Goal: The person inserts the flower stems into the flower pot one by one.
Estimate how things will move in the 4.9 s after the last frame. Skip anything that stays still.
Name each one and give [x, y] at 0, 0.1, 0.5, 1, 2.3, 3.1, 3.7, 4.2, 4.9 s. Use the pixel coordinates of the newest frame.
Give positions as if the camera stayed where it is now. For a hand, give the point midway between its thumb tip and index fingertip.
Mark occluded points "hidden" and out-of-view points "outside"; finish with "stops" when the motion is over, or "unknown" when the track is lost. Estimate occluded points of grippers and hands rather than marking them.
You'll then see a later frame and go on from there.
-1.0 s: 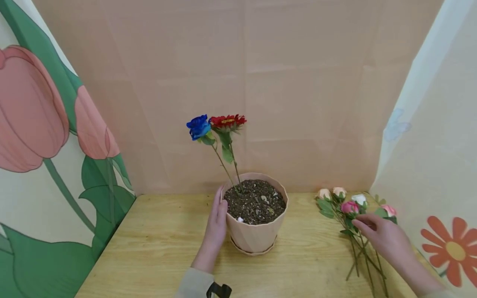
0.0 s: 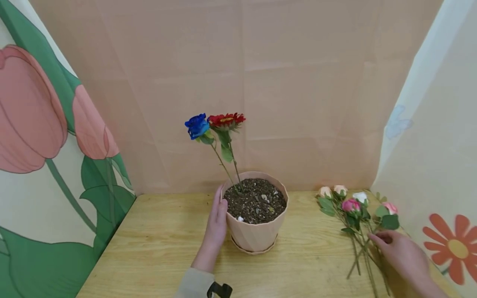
light pink rose: [390, 209] [390, 209] [391, 211] [393, 212] [363, 148] [337, 120] [324, 85] [286, 92] [258, 105]
right hand: [380, 237] [381, 239] [381, 241] [387, 243] [368, 199] [337, 178] [311, 151] [280, 148] [264, 153]

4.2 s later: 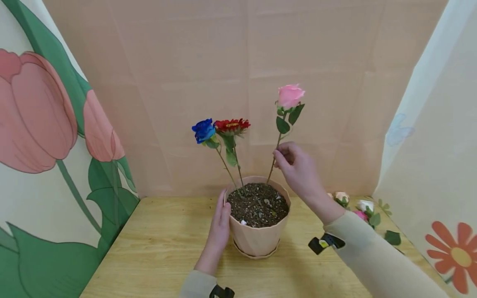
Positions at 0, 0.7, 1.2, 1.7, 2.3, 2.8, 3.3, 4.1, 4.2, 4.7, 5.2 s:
light pink rose: [290, 99] [263, 111] [257, 118] [259, 119] [261, 119] [263, 123] [259, 124] [260, 121] [261, 120] stops
right hand: [284, 153] [268, 158] [265, 163] [267, 165] [267, 170] [266, 174] [265, 176] [267, 170] [266, 170] [277, 171] [309, 188]

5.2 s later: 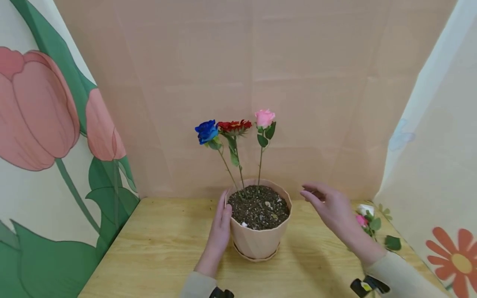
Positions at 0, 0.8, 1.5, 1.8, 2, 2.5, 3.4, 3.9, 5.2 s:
white rose: [365, 210] [365, 210] [365, 210] [365, 210] [365, 210] [365, 209] [372, 202] [374, 184] [340, 137]
right hand: [311, 191] [372, 219] [383, 240] [388, 248] [388, 250] [386, 250] [395, 240] [401, 225] [358, 195]

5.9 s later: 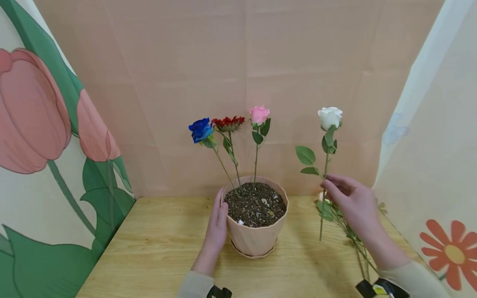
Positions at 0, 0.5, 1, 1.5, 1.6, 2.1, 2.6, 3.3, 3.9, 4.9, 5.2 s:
white rose: [329, 119] [331, 103] [318, 92] [314, 101] [310, 104] [287, 118] [287, 120] [282, 120] [277, 121] [298, 123] [300, 123]
right hand: [332, 180] [314, 166] [300, 155] [290, 155] [288, 156] [279, 166] [278, 168] [276, 170] [274, 172] [277, 172] [279, 171]

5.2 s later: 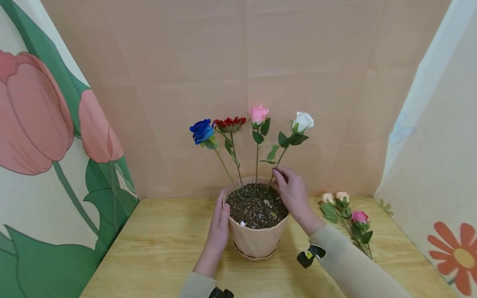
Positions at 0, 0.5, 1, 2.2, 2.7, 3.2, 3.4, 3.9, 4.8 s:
right hand: [281, 172] [281, 172] [280, 174] [348, 201] [355, 216] [354, 223] [355, 224] stops

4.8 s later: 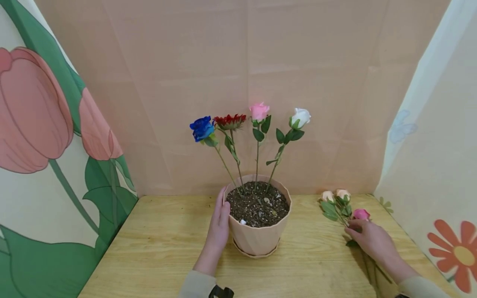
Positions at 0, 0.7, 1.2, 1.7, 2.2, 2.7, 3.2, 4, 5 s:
peach rose: [327, 196] [314, 199] [305, 202] [304, 192] [319, 166] [349, 138] [360, 111] [331, 107] [312, 121]
right hand: [355, 226] [343, 229] [339, 231] [338, 224] [337, 207] [342, 186] [335, 163] [310, 154] [298, 162]

